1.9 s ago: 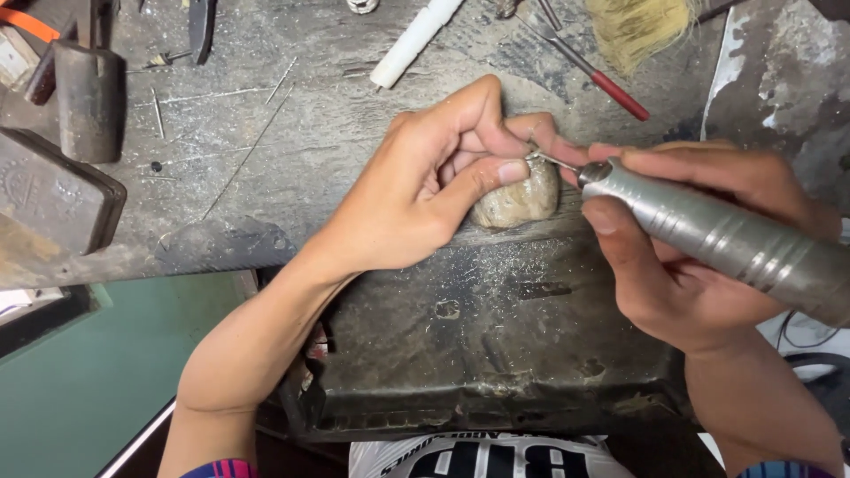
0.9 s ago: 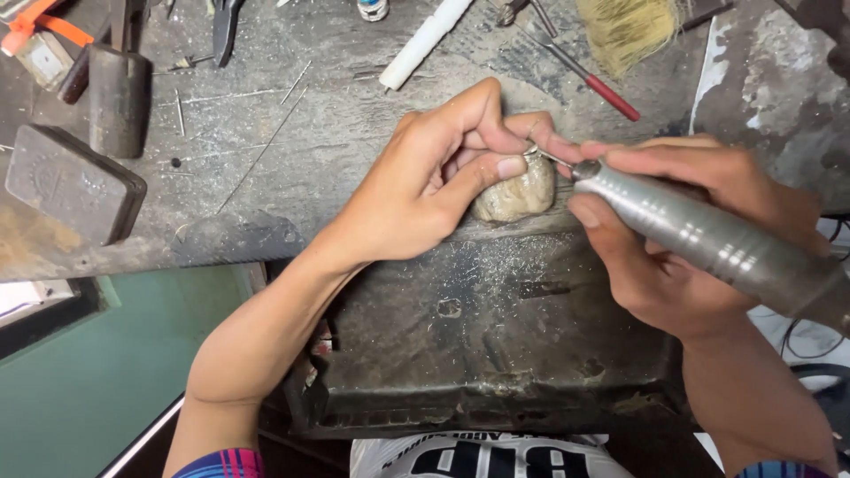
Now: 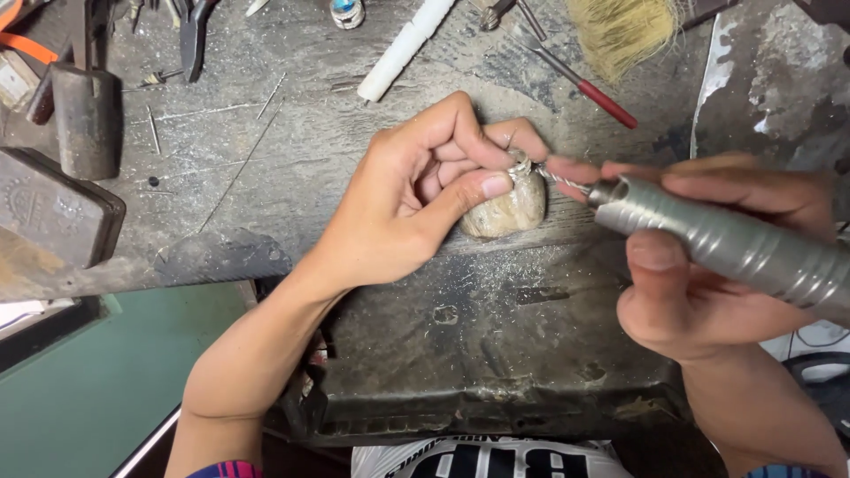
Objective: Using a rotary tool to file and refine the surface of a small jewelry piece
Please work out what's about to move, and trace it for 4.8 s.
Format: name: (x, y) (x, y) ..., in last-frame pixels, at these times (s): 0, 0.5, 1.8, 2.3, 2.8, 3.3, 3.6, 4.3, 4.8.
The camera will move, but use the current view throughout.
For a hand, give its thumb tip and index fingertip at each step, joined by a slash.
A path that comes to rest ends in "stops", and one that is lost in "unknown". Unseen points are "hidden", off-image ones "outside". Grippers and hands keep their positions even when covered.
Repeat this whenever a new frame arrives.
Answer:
silver rotary tool handpiece: (730, 246) (745, 237) (723, 242) (707, 266) (700, 271) (704, 268) (730, 292) (776, 176) (691, 99)
small silver ring: (521, 167) (508, 171) (518, 173) (514, 171) (508, 175) (508, 177) (512, 174) (516, 169) (492, 173)
left hand: (508, 179)/(478, 178) (514, 184)/(478, 165) (512, 186)/(503, 168) (502, 181)/(464, 195) (496, 183)/(454, 194) (496, 182)/(454, 194) (498, 184)/(462, 192) (507, 177)/(500, 152) (485, 192)/(449, 151)
right hand: (643, 213)/(674, 179) (671, 221)/(685, 182) (628, 221)/(647, 202) (576, 217)/(655, 181) (573, 217)/(642, 178) (569, 221)/(629, 176) (609, 244)/(673, 204) (664, 150)/(719, 86) (573, 85)/(600, 24)

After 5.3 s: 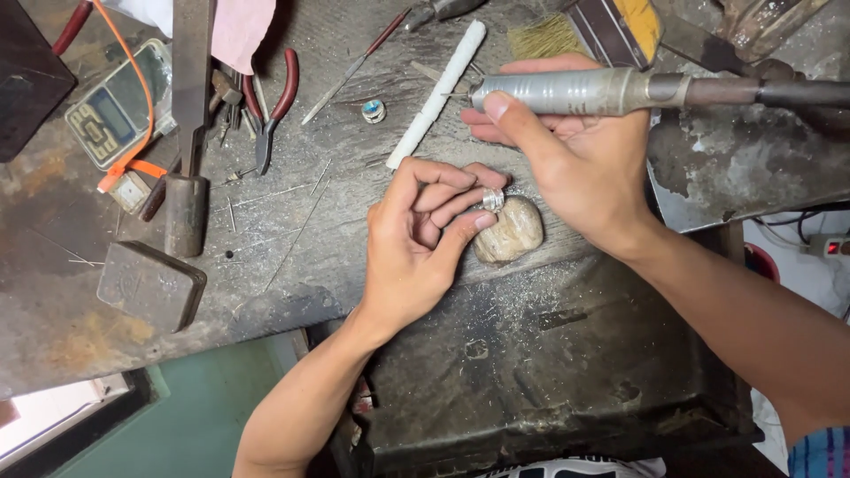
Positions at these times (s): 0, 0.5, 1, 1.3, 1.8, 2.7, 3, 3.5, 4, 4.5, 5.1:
silver rotary tool handpiece: (584, 93) (577, 94) (712, 145) (730, 186) (689, 220) (681, 222) (673, 228) (672, 226) (674, 229) (675, 228) (671, 219)
small silver ring: (493, 200) (491, 195) (503, 201) (515, 197) stops
left hand: (488, 213)/(464, 191) (489, 209)/(478, 178) (496, 203)/(502, 184) (506, 207)/(514, 199) (512, 201)/(489, 211) (510, 197)/(487, 211) (508, 199)/(481, 214) (508, 192)/(479, 213) (510, 191)/(482, 212) stops
right hand: (489, 102)/(502, 76) (484, 101)/(502, 76) (629, 139)/(669, 79) (696, 196)/(689, 166) (620, 216)/(635, 185) (602, 215)/(636, 184) (591, 222)/(638, 183) (583, 212)/(628, 182) (578, 217)/(622, 181) (576, 219)/(622, 182) (578, 216)/(617, 177)

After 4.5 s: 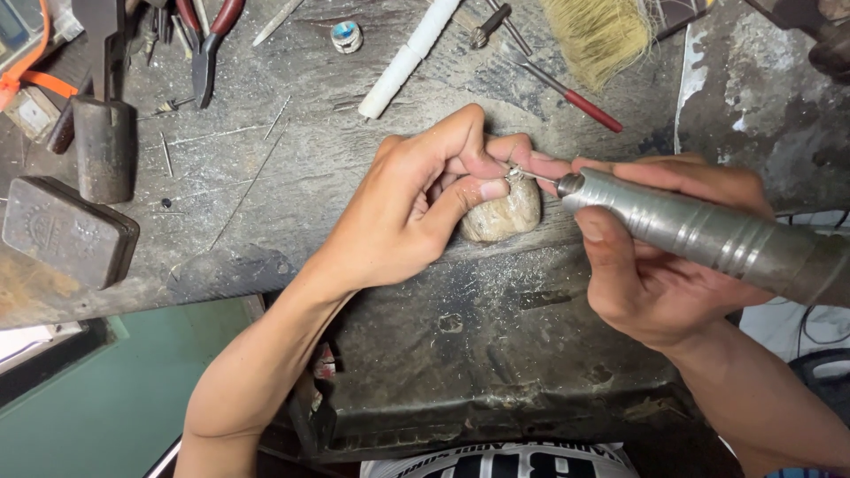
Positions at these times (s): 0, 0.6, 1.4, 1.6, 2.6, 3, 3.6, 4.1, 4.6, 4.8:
silver rotary tool handpiece: (704, 232) (701, 220) (700, 224) (702, 225) (700, 60) (611, 6) (721, 231) (701, 241) (697, 240) (696, 235)
left hand: (510, 171)/(466, 189) (511, 173)/(470, 188) (511, 174)/(470, 188) (510, 176)/(472, 190) (499, 181)/(476, 182) (498, 181)/(498, 178) (501, 176)/(462, 188) (499, 171)/(472, 189) (481, 178)/(465, 191) (486, 178)/(463, 187)
right hand: (583, 206)/(647, 166) (585, 202)/(641, 158) (575, 206)/(633, 159) (574, 207)/(631, 161) (580, 54)/(598, 11) (502, 9)/outside (615, 216)/(661, 174) (592, 217)/(654, 175) (577, 213)/(630, 163) (577, 209)/(624, 164)

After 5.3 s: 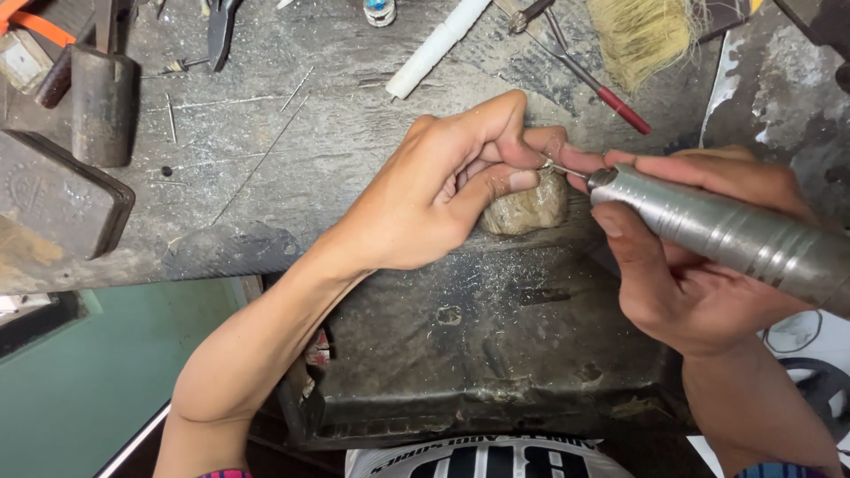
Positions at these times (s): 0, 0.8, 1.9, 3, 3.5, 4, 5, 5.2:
silver rotary tool handpiece: (728, 235) (737, 236) (727, 241) (732, 256) (735, 244) (794, 233) (739, 72) (687, 40)
left hand: (532, 171)/(506, 178) (549, 168)/(513, 176) (535, 171)/(512, 182) (537, 170)/(505, 177) (539, 173)/(508, 175) (541, 171)/(519, 176) (536, 176)/(548, 148) (532, 180)/(543, 150)
right hand: (602, 199)/(657, 165) (622, 205)/(676, 171) (592, 206)/(649, 165) (582, 215)/(641, 180) (586, 210)/(643, 169) (678, 207)/(740, 159) (617, 43)/(655, 6) (557, 18)/outside

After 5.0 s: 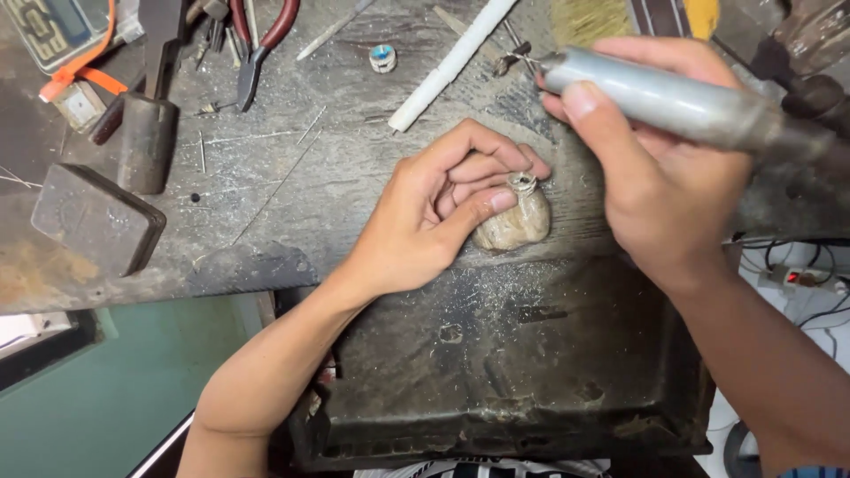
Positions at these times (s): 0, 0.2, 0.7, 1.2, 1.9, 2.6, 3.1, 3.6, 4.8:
silver rotary tool handpiece: (675, 104) (631, 79) (720, 167) (727, 240) (696, 267) (693, 261) (692, 264) (692, 255) (694, 257)
small silver ring: (523, 183) (519, 183) (520, 179) (512, 167) (532, 187) (534, 191) (532, 194) (531, 194) (522, 172)
left hand: (514, 193)/(523, 169) (511, 198)/(518, 171) (507, 179)/(520, 162) (513, 187)/(527, 151) (517, 195)/(516, 201) (521, 193)/(514, 204) (511, 192)/(506, 206) (514, 194)/(507, 207) (515, 190)/(527, 144)
right hand: (574, 82)/(602, 53) (525, 64)/(557, 33) (631, 148)/(655, 112) (643, 227)/(700, 178) (601, 249)/(663, 212) (607, 242)/(671, 206) (587, 241)/(624, 200) (583, 232)/(620, 196) (602, 247)/(633, 200)

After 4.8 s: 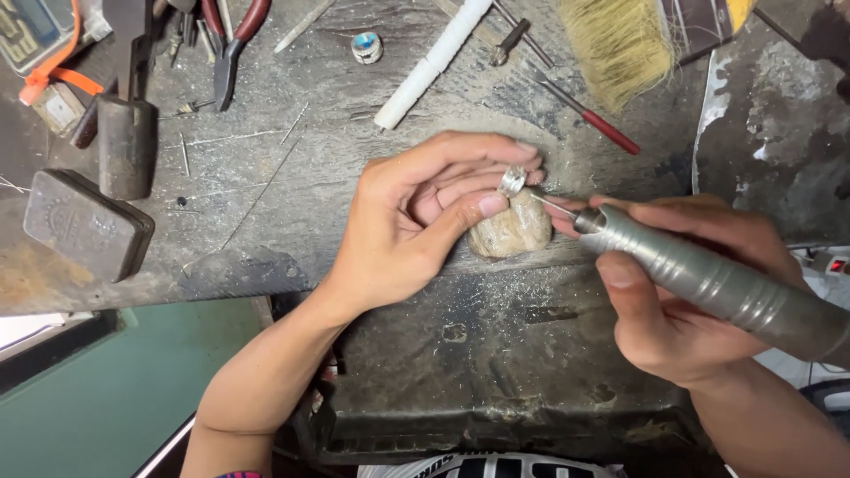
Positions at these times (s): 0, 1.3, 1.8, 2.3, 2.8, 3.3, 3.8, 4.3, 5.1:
silver rotary tool handpiece: (711, 279) (716, 281) (742, 278) (711, 277) (716, 285) (720, 273) (707, 276) (714, 274) (767, 273)
small silver ring: (513, 181) (494, 164) (512, 184) (510, 188) (525, 197) (524, 197) (525, 201) (528, 202) (521, 189)
left hand: (505, 201)/(518, 149) (479, 167)/(503, 138) (502, 200)/(511, 141) (506, 208)/(508, 140) (508, 198)/(525, 189) (508, 199)/(514, 201) (502, 199)/(503, 211) (504, 200)/(501, 215) (510, 204)/(520, 177)
right hand: (605, 262)/(643, 210) (615, 268)/(657, 208) (632, 252)/(675, 200) (602, 257)/(642, 208) (608, 261)/(666, 216) (612, 249)/(670, 209) (584, 247)/(634, 201) (583, 245)/(626, 207) (691, 253)/(728, 205)

